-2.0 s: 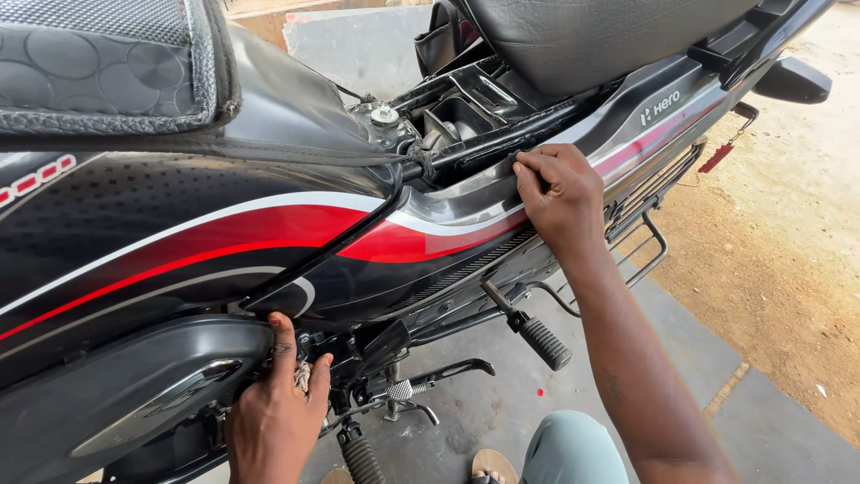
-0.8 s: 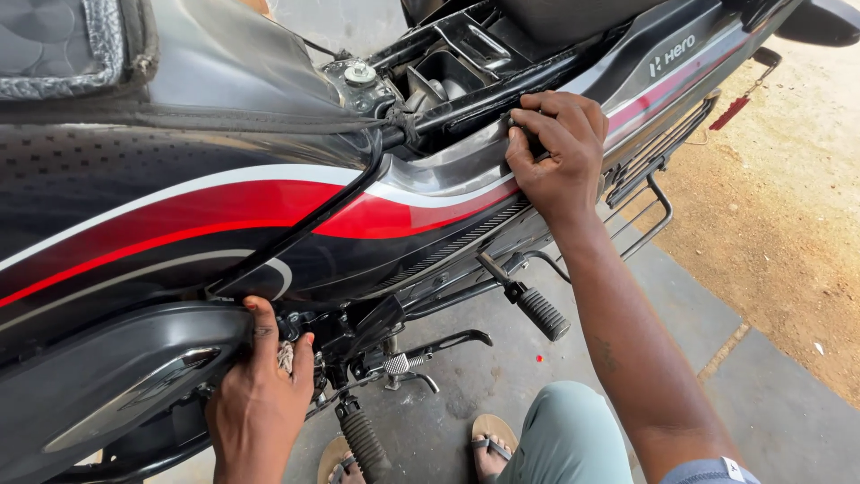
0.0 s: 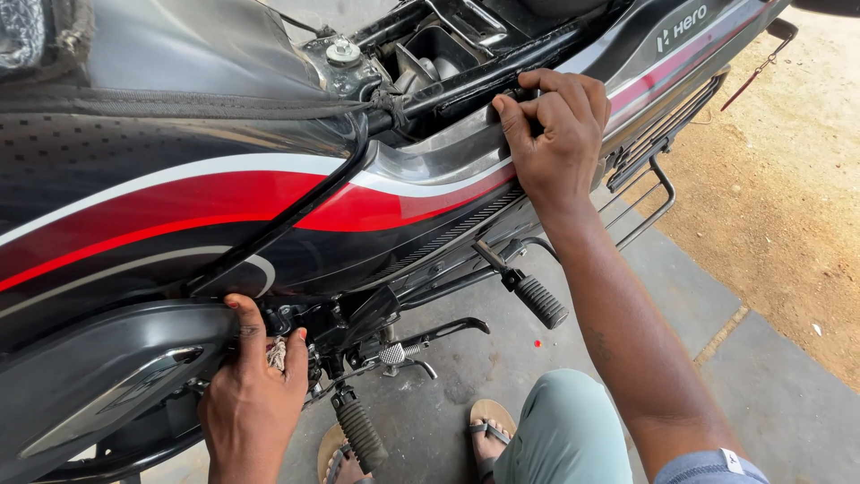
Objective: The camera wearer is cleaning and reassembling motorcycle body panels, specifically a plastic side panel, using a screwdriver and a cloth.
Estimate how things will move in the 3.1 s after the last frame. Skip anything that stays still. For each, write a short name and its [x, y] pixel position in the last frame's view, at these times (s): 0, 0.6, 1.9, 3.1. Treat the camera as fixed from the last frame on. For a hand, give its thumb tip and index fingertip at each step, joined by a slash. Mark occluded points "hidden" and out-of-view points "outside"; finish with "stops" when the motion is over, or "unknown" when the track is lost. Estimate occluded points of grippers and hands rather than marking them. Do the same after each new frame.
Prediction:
right hand: [498, 105]/[520, 124] [514, 113]/[514, 97] [516, 114]/[518, 102] [515, 110]/[511, 105]

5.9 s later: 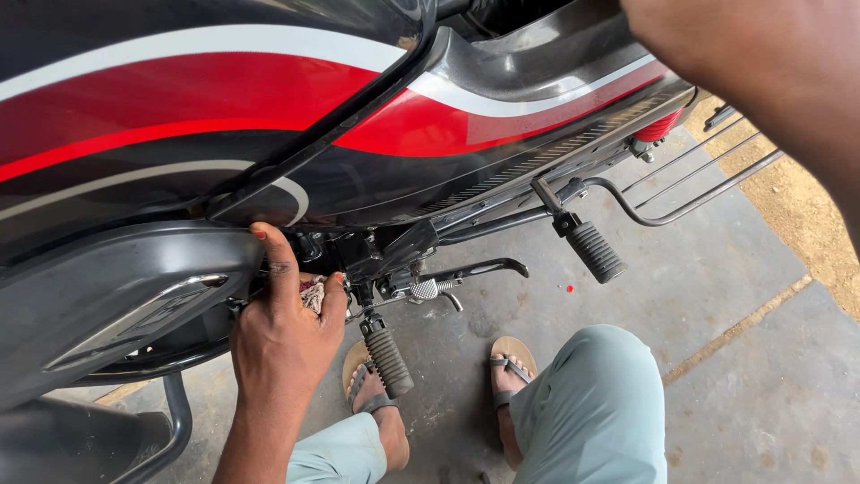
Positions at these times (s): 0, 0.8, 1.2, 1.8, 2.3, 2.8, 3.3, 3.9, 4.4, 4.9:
left hand: [334, 281]/[254, 220] [332, 285]/[255, 222] [338, 284]/[254, 223] [338, 283]/[251, 221] [333, 281]/[250, 219] [336, 281]/[254, 218] [340, 282]/[252, 216] [333, 277]/[259, 209] [346, 275]/[327, 250] [348, 282]/[325, 257]

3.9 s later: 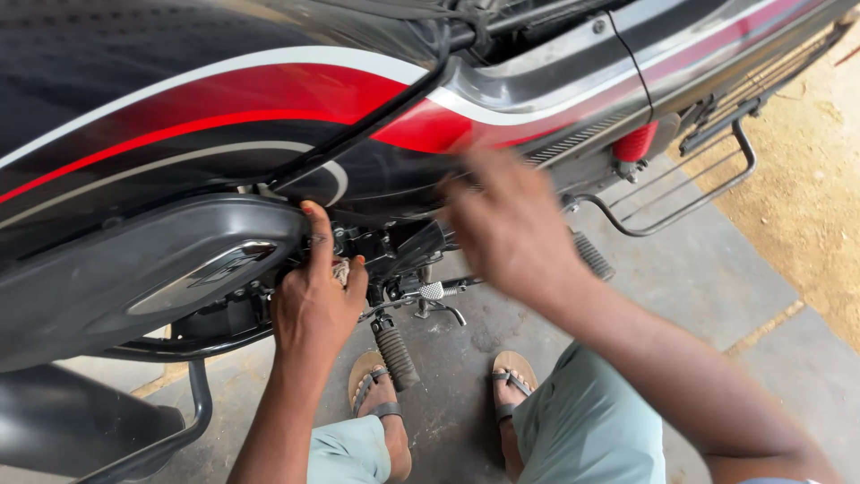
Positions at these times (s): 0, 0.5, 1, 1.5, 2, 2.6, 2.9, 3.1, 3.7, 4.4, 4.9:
maroon and beige cleaning rag: [341, 272] [345, 277] [349, 283] [353, 289] [387, 303] [422, 314] [425, 314] [427, 311] [425, 309] [429, 313] [477, 323]
green-handled screwdriver with yellow shaft: hidden hidden hidden hidden hidden [601, 388] [601, 388] [601, 388] [594, 375] [609, 376] [753, 363]
left hand: [358, 261]/[302, 198] [368, 261]/[354, 238] [371, 265]/[352, 243] [369, 282]/[317, 223] [403, 295]/[366, 226] [434, 307]/[425, 252] [437, 307]/[431, 263] [440, 303]/[436, 262] [440, 306]/[437, 269] [439, 302]/[438, 272] [484, 302]/[493, 281]
right hand: [447, 218]/[450, 188] [281, 290]/[317, 266] [271, 276]/[318, 260] [443, 281]/[491, 272] [628, 413]/[637, 410] [556, 439]/[575, 420] [563, 410]/[580, 387] [579, 395]/[598, 381] [555, 388]/[567, 370] [552, 403]/[564, 414] [622, 388]/[626, 379]

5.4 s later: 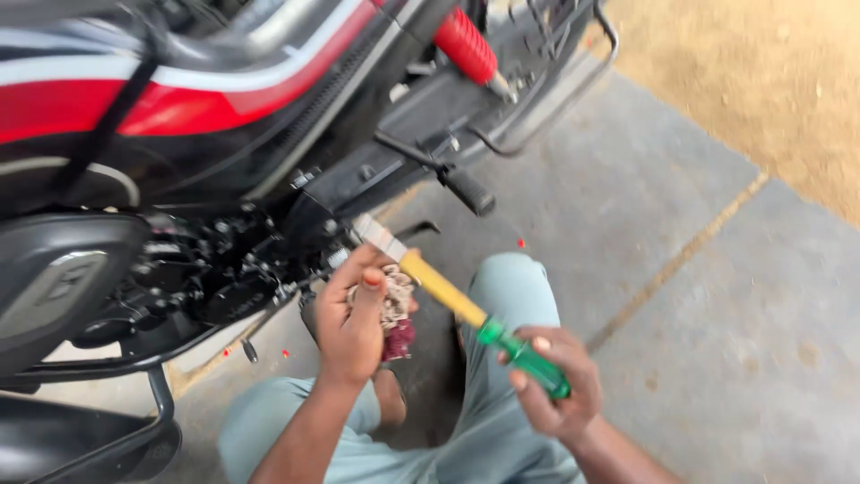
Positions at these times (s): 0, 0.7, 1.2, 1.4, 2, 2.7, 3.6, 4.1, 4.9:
maroon and beige cleaning rag: [392, 312] [436, 42] [410, 43] [402, 49] [408, 41] [405, 41] [405, 43] [404, 38] [401, 54]
green-handled screwdriver with yellow shaft: [484, 327] [430, 3] outside outside outside outside outside outside outside
left hand: [378, 274]/[383, 238] outside outside outside outside outside outside outside outside
right hand: [518, 370]/[543, 339] [683, 196]/[713, 156] [568, 53]/[674, 51] [546, 35]/outside [454, 11]/outside outside outside outside outside

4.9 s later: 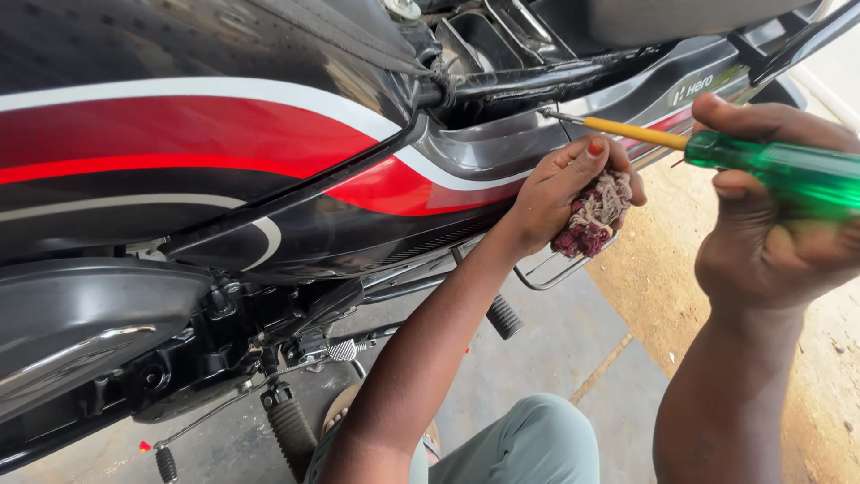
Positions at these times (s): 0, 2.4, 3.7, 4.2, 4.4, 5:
maroon and beige cleaning rag: [594, 215] [605, 217] hidden [378, 359] [359, 362] [344, 341]
green-handled screwdriver with yellow shaft: [692, 145] [749, 266] [468, 376] [568, 442] [430, 390] [397, 374]
small silver screw: [544, 113] [550, 78] [550, 78] [550, 78] [550, 78] hidden
left hand: [598, 143]/[623, 172] [620, 159]/[637, 185] [412, 353]/[391, 343] [365, 312]/[372, 307] [332, 310]/[370, 300] [328, 292]/[340, 271]
right hand: [714, 183]/[773, 153] [819, 337]/[803, 339] [476, 387]/[460, 370] [599, 462]/[645, 454] [462, 438]/[481, 413] [410, 422]/[411, 386]

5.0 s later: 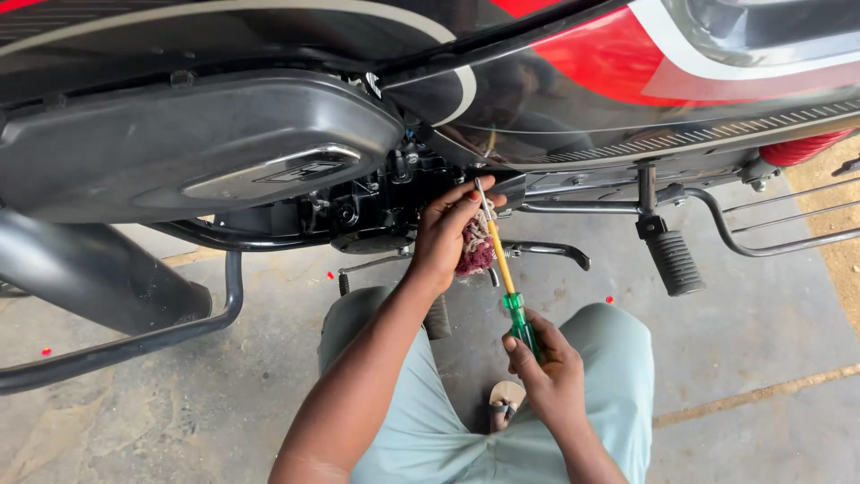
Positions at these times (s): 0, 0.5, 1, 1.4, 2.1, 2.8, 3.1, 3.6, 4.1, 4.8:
maroon and beige cleaning rag: [476, 246] [479, 235] [478, 235] [487, 235] [498, 261] [518, 266] [524, 267] [520, 266] [518, 258] [518, 259]
green-handled screwdriver with yellow shaft: [512, 297] [511, 294] [515, 292] [521, 293] [513, 291] [527, 290] [536, 290] stops
left hand: [477, 195]/[493, 181] [479, 186]/[496, 170] [477, 182]/[494, 168] [486, 184]/[506, 170] [497, 201]/[515, 219] [512, 211]/[525, 225] [520, 210]/[531, 233] [513, 206]/[529, 226] stops
right hand: [509, 343]/[520, 315] [502, 340]/[516, 312] [507, 332]/[532, 304] [511, 334]/[536, 309] [532, 342]/[519, 312] [553, 344]/[518, 332] [548, 355]/[563, 343] [566, 356]/[562, 347] [575, 349]/[538, 347] [536, 355]/[564, 334]

